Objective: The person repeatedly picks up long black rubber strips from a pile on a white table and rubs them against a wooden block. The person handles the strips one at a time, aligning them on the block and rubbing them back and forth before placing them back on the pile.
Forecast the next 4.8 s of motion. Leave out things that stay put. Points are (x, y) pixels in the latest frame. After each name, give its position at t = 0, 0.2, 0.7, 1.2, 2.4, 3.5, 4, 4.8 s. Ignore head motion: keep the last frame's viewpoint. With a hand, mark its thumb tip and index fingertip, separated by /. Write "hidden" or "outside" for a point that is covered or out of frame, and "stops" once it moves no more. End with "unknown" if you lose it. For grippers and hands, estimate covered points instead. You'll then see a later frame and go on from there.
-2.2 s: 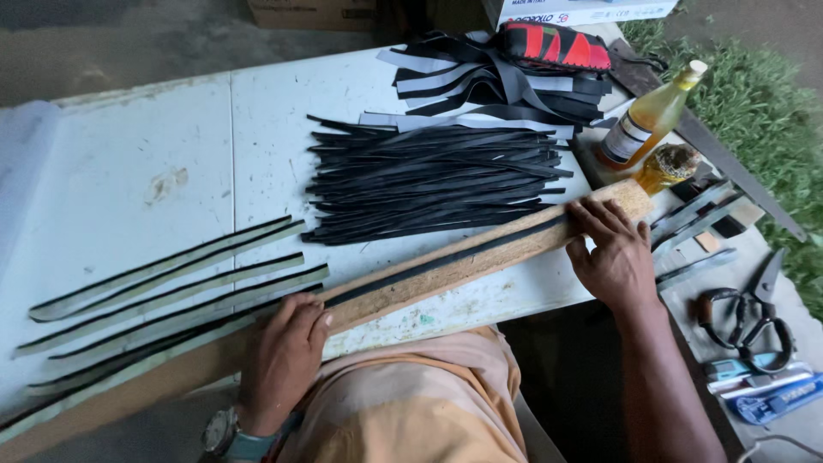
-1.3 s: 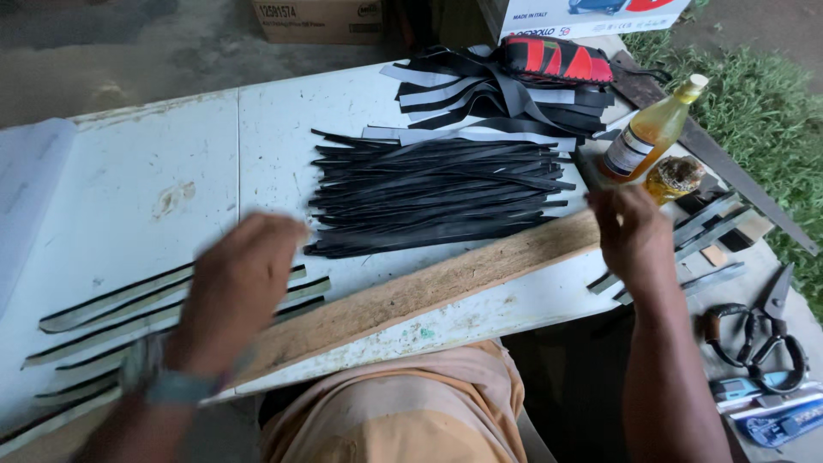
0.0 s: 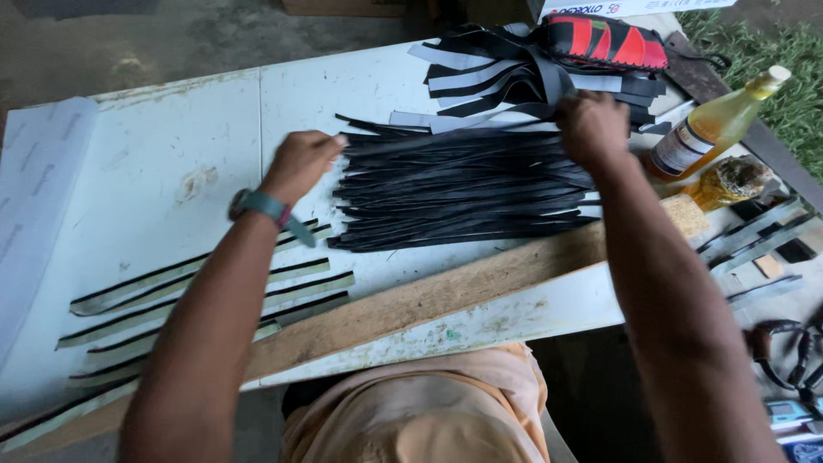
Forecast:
black rubber strip with pale glued side: (188, 265) (188, 265) (208, 261) (175, 162) (429, 311) (450, 290) (462, 291) (464, 283)
left hand: (342, 143)/(338, 157) (350, 154)/(334, 140) (250, 242)/(262, 234) (217, 160)/(197, 138) (361, 313)/(361, 295) (554, 267)/(552, 257) (564, 251)/(562, 251) (557, 254)/(568, 250)
right hand: (558, 121)/(559, 111) (596, 144)/(581, 139) (560, 226)/(556, 191) (552, 235)/(550, 203) (616, 245)/(581, 234) (589, 246)/(576, 237) (596, 240)/(584, 233) (602, 244)/(594, 237)

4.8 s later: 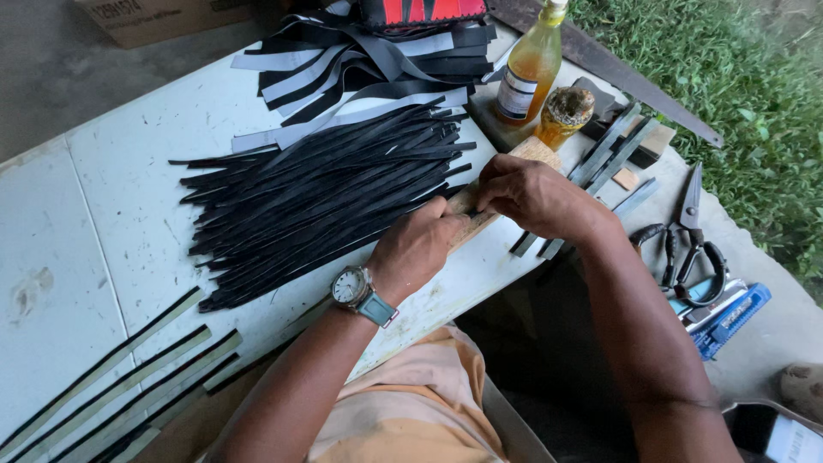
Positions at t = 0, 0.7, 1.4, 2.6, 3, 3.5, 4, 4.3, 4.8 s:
black rubber strip with pale glued side: (337, 302) (339, 299) (351, 290) (337, 304) (344, 301) (337, 299) (345, 306) (346, 300) (339, 305)
left hand: (451, 229)/(462, 222) (449, 236)/(454, 226) (432, 250)/(435, 246) (376, 286)/(390, 277) (368, 295)/(380, 283) (350, 310)/(355, 303) (327, 327)/(334, 316) (330, 324)/(332, 316) (287, 352)/(295, 335)
right hand: (489, 209)/(480, 204) (512, 246)/(472, 208) (498, 252)/(450, 219) (465, 279)/(419, 241) (451, 296)/(405, 258) (424, 304)/(384, 274) (404, 314)/(359, 291) (393, 321)/(351, 301) (375, 330)/(324, 309)

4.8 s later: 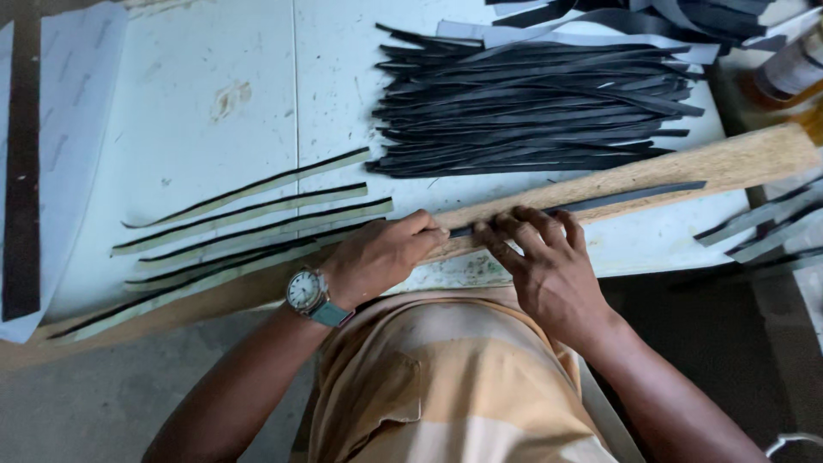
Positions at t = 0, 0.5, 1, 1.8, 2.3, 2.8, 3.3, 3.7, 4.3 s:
black rubber strip with pale glued side: (495, 225) (503, 222) (464, 230) (579, 194) (616, 206) (608, 193) (643, 179) (664, 170) (698, 160)
left hand: (432, 248)/(442, 237) (427, 245)/(437, 239) (412, 249)/(435, 235) (585, 196)/(590, 190) (580, 208)/(587, 202) (590, 195)/(592, 193) (570, 207)/(583, 199) (561, 208)/(576, 198) (545, 213)/(562, 201)
right hand: (519, 263)/(481, 223) (498, 260)/(464, 225) (624, 250)/(582, 198) (814, 167)/(803, 139) (701, 214)/(684, 186) outside/(818, 70) (661, 237)/(624, 187) (652, 233)/(614, 189) (637, 233)/(601, 191)

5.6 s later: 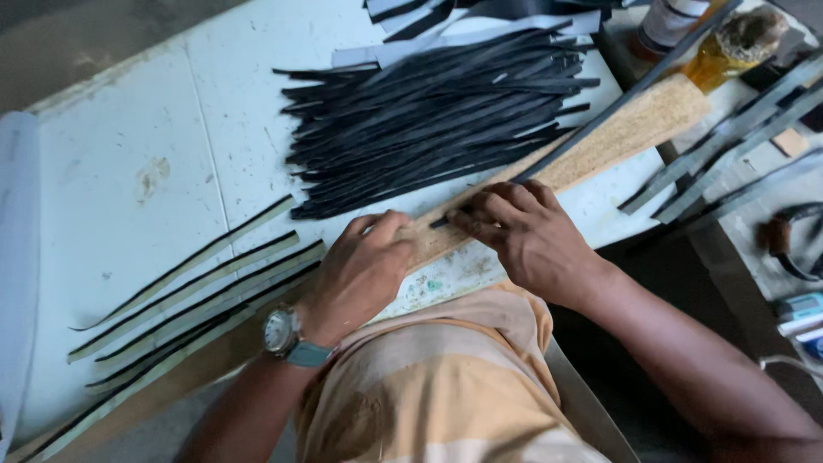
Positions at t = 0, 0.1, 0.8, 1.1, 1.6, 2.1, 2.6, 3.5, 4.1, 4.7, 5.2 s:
black rubber strip with pale glued side: (585, 131) (589, 129) (588, 122) (496, 197) (488, 198) (485, 207) (487, 203) (485, 202) (490, 196) (486, 203) (489, 207)
left hand: (406, 255)/(414, 252) (418, 247)/(424, 219) (438, 223)/(436, 217) (360, 262)/(369, 254) (437, 274)/(431, 228) (381, 299)/(370, 253) (381, 300)/(367, 254) (371, 308)/(356, 264) (371, 306)/(356, 262) (369, 314)/(355, 268) (358, 291)/(355, 280)
right hand: (494, 239)/(453, 211) (493, 240)/(456, 212) (568, 208)/(524, 159) (508, 254)/(464, 213) (479, 264)/(449, 219) (505, 217)/(487, 202) (611, 99)/(610, 80) (627, 118)/(643, 76) (372, 313)/(363, 257) (505, 239)/(486, 190) (657, 141)/(650, 109)

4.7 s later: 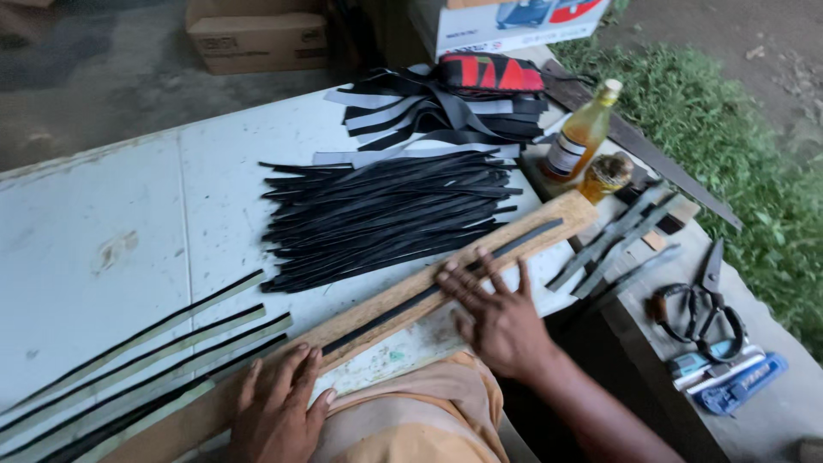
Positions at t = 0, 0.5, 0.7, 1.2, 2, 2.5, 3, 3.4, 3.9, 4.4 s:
black rubber strip with pale glued side: (440, 287) (442, 290) (443, 290) (436, 215) (414, 198) hidden hidden hidden hidden hidden
left hand: (328, 396)/(317, 349) (320, 371)/(316, 360) (327, 358)/(324, 353) (279, 280)/(281, 259) (435, 230)/(430, 192) (446, 206)/(440, 189) (449, 194)/(449, 181) (347, 224)/(344, 207) (332, 253)/(328, 234) (305, 275)/(299, 256)
right hand: (458, 316)/(442, 275) (560, 244)/(553, 221) (560, 235)/(552, 221) (585, 181)/(584, 172) (479, 210)/(474, 199) (478, 209)/(477, 196) (475, 212)/(472, 184) (486, 213)/(478, 195) (459, 193)/(462, 185) (470, 179)/(469, 175)

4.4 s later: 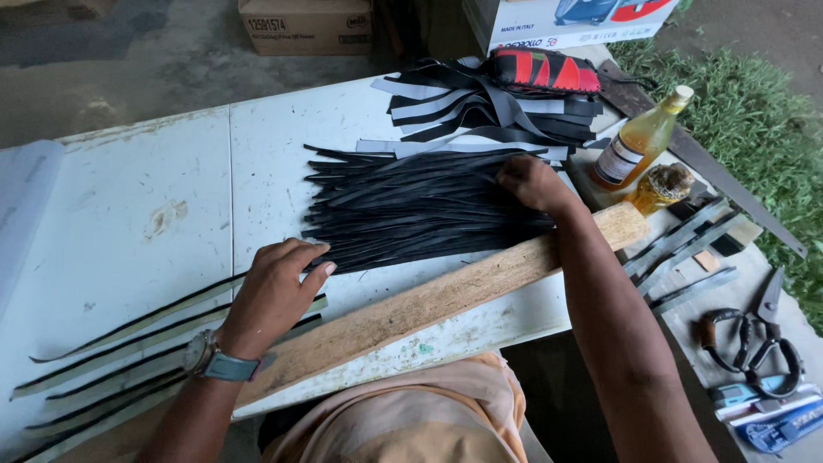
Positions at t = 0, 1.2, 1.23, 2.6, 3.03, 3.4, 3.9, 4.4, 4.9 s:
black rubber strip with pale glued side: (165, 309) (204, 279) (204, 280) (368, 252) (408, 295) (397, 305) (433, 291) stops
left hand: (330, 269)/(325, 249) (196, 264)/(203, 255) (197, 264)/(204, 255) (320, 254)/(303, 244) (337, 310)/(322, 293) (337, 315)/(329, 299) (589, 236)/(587, 224) (585, 239)/(590, 233) (581, 242)/(583, 244)
right hand: (504, 180)/(504, 176) (393, 230)/(360, 226) (384, 231)/(350, 231) (552, 220)/(533, 206) (592, 239)/(580, 222) (591, 232)/(577, 222) (610, 236)/(602, 220) (611, 237)/(600, 228) (620, 237)/(609, 233)

